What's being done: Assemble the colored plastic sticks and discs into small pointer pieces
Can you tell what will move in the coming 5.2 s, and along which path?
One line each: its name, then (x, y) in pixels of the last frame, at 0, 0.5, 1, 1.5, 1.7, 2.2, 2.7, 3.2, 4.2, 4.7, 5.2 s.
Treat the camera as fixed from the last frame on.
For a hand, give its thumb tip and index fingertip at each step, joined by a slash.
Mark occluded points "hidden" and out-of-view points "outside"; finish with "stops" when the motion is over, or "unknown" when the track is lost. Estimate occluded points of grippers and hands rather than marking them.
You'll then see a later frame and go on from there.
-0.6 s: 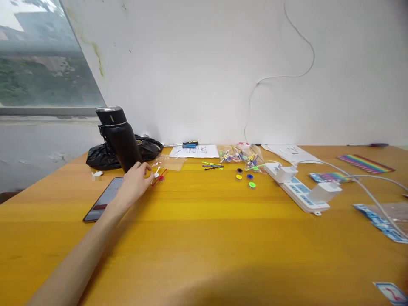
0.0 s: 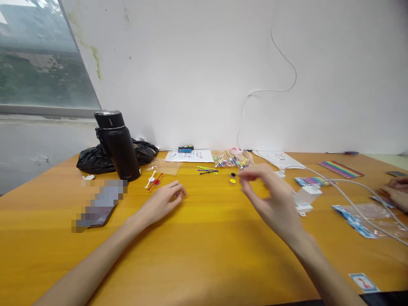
black plastic disc: (233, 174) (215, 182) (193, 192) (194, 195) (194, 195) (192, 190) (192, 194) (193, 193) (189, 189) (186, 184) (200, 171)
black plastic arrow stick: (208, 173) (208, 173) (208, 173) (205, 177) (203, 178) (195, 185) (190, 191) (190, 191) (189, 191) (186, 185) (200, 173)
left hand: (181, 195)/(185, 198) (185, 200)/(190, 203) (195, 199)/(195, 192) (195, 198)/(193, 194) (194, 196)/(193, 193) (191, 193)/(192, 188) (195, 198)/(197, 191) (195, 197)/(197, 194) (188, 187)/(190, 185) stops

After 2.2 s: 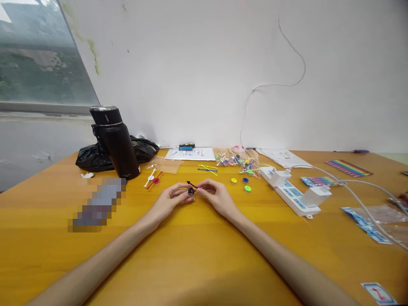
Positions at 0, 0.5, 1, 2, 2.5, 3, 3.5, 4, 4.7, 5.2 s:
black plastic disc: (191, 191) (191, 196) (192, 195) (188, 191) (185, 185) (199, 172) (195, 177) (187, 193) (172, 190) (168, 190)
black plastic arrow stick: (194, 186) (189, 192) (189, 193) (188, 193) (185, 186) (199, 174) (196, 177) (187, 193) (175, 184) (170, 186)
left hand: (190, 194)/(191, 190) (194, 200)/(196, 192) (194, 199)/(196, 195) (187, 189)/(189, 186) (185, 187)/(187, 184) (186, 188)/(190, 185) (188, 191)/(192, 192) (190, 195)/(190, 191) (175, 192)/(177, 192) (162, 188)/(164, 189)
right hand: (198, 190)/(197, 190) (193, 196)/(193, 196) (192, 199)/(188, 197) (189, 204)/(189, 209) (190, 199)/(188, 209) (199, 188)/(191, 195) (195, 192)/(191, 200) (187, 211)/(188, 216) stops

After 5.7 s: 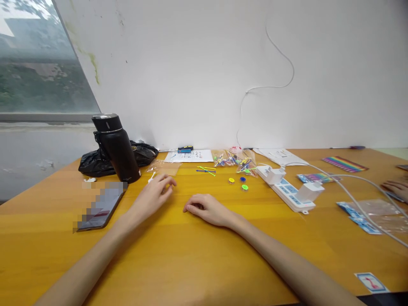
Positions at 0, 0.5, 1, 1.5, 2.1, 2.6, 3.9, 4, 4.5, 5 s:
green plastic disc: (244, 187) (244, 187) (244, 187) (227, 190) (201, 193) (191, 197) (190, 197) (190, 197) (188, 194) (189, 193)
green plastic arrow stick: (207, 170) (207, 170) (207, 170) (207, 170) (207, 170) (207, 170) (205, 177) (204, 178) (203, 172) (187, 191)
blue plastic arrow stick: (205, 171) (205, 171) (205, 171) (205, 171) (205, 171) (205, 171) (203, 182) (202, 182) (197, 186) (197, 186)
left hand: (172, 189)/(176, 190) (188, 204)/(187, 208) (185, 203)/(191, 204) (184, 204)/(190, 204) (194, 206)/(197, 197) (194, 205)/(193, 198) (194, 203)/(193, 197) (194, 203)/(193, 197) (193, 199)/(192, 194) (193, 197)/(193, 193)
right hand: (187, 208)/(185, 212) (189, 207)/(190, 213) (198, 198)/(196, 202) (227, 180)/(225, 181) (203, 198)/(202, 194) (204, 188)/(202, 185) (215, 180)/(212, 183) (214, 178)/(212, 181) (213, 176)/(208, 175) (193, 196)/(194, 199)

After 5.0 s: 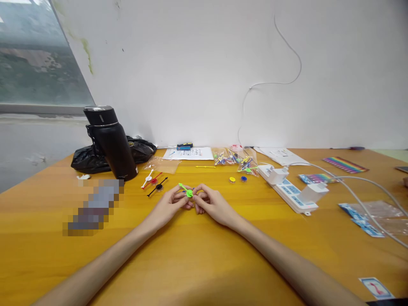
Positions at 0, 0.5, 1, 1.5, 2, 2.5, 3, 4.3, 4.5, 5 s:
green plastic disc: (189, 194) (191, 193) (190, 193) (181, 183) (188, 185) (206, 166) (182, 195) hidden hidden (136, 197)
green plastic arrow stick: (187, 191) (188, 191) (188, 192) (182, 184) (188, 186) (206, 168) (182, 196) hidden hidden (133, 199)
blue plastic disc: (244, 178) (244, 178) (244, 178) (244, 178) (244, 178) (244, 178) (244, 178) (244, 178) (238, 179) (222, 182)
left hand: (193, 197)/(193, 192) (193, 198)/(195, 193) (193, 196)/(194, 195) (183, 184)/(185, 181) (185, 188)/(190, 179) (190, 195)/(196, 198) (185, 188)/(188, 189) (155, 177)/(154, 176) (170, 186)/(175, 188) (174, 193)/(181, 195)
right hand: (194, 196)/(194, 199) (192, 199)/(195, 204) (191, 199)/(193, 205) (192, 198)/(191, 207) (192, 198)/(193, 204) (206, 181)/(205, 186) (192, 210)/(191, 213) (211, 185)/(209, 184) (229, 179)/(229, 172) (237, 180)/(236, 175)

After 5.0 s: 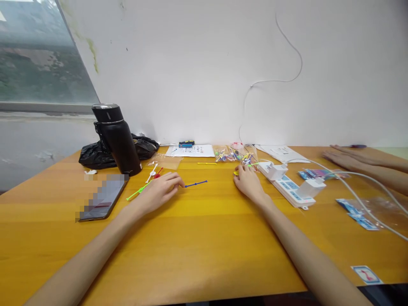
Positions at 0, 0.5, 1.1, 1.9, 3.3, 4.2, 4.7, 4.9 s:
blue plastic arrow stick: (196, 184) (196, 184) (194, 188) (192, 193) (200, 196) (195, 182) (195, 181) (192, 188)
blue plastic disc: (223, 176) (206, 179) (194, 190) (186, 182) (187, 184) (190, 186) stops
left hand: (177, 186)/(184, 189) (192, 192)/(195, 183) (195, 195)/(192, 190) (189, 187)/(188, 180) (191, 188)/(192, 180) (190, 185)/(191, 181) (192, 186)/(193, 181) (194, 189)/(194, 181)
right hand: (238, 176)/(237, 171) (207, 180)/(208, 179) (199, 190)/(192, 190) (199, 190)/(196, 187) (201, 192)/(200, 194) (202, 184)/(198, 183) (201, 183)/(198, 182) (197, 188)/(195, 187)

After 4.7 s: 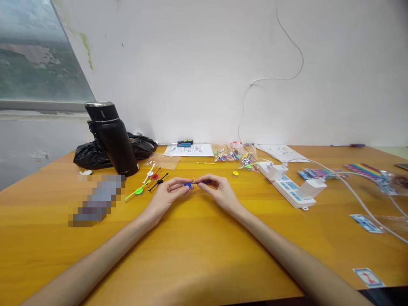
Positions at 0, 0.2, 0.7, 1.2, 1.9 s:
blue plastic arrow stick: (193, 183) (189, 190) (190, 189) (191, 189) (193, 195)
blue plastic disc: (188, 185) (189, 185) (191, 187) (193, 189) (193, 195)
left hand: (190, 187)/(191, 182) (192, 190)/(192, 181) (195, 193)/(197, 183) (194, 192)/(198, 184) (195, 195)/(200, 191)
right hand: (199, 184)/(196, 182) (195, 189)/(193, 187) (194, 190)/(196, 188) (193, 193)/(190, 185) (193, 197)/(194, 196)

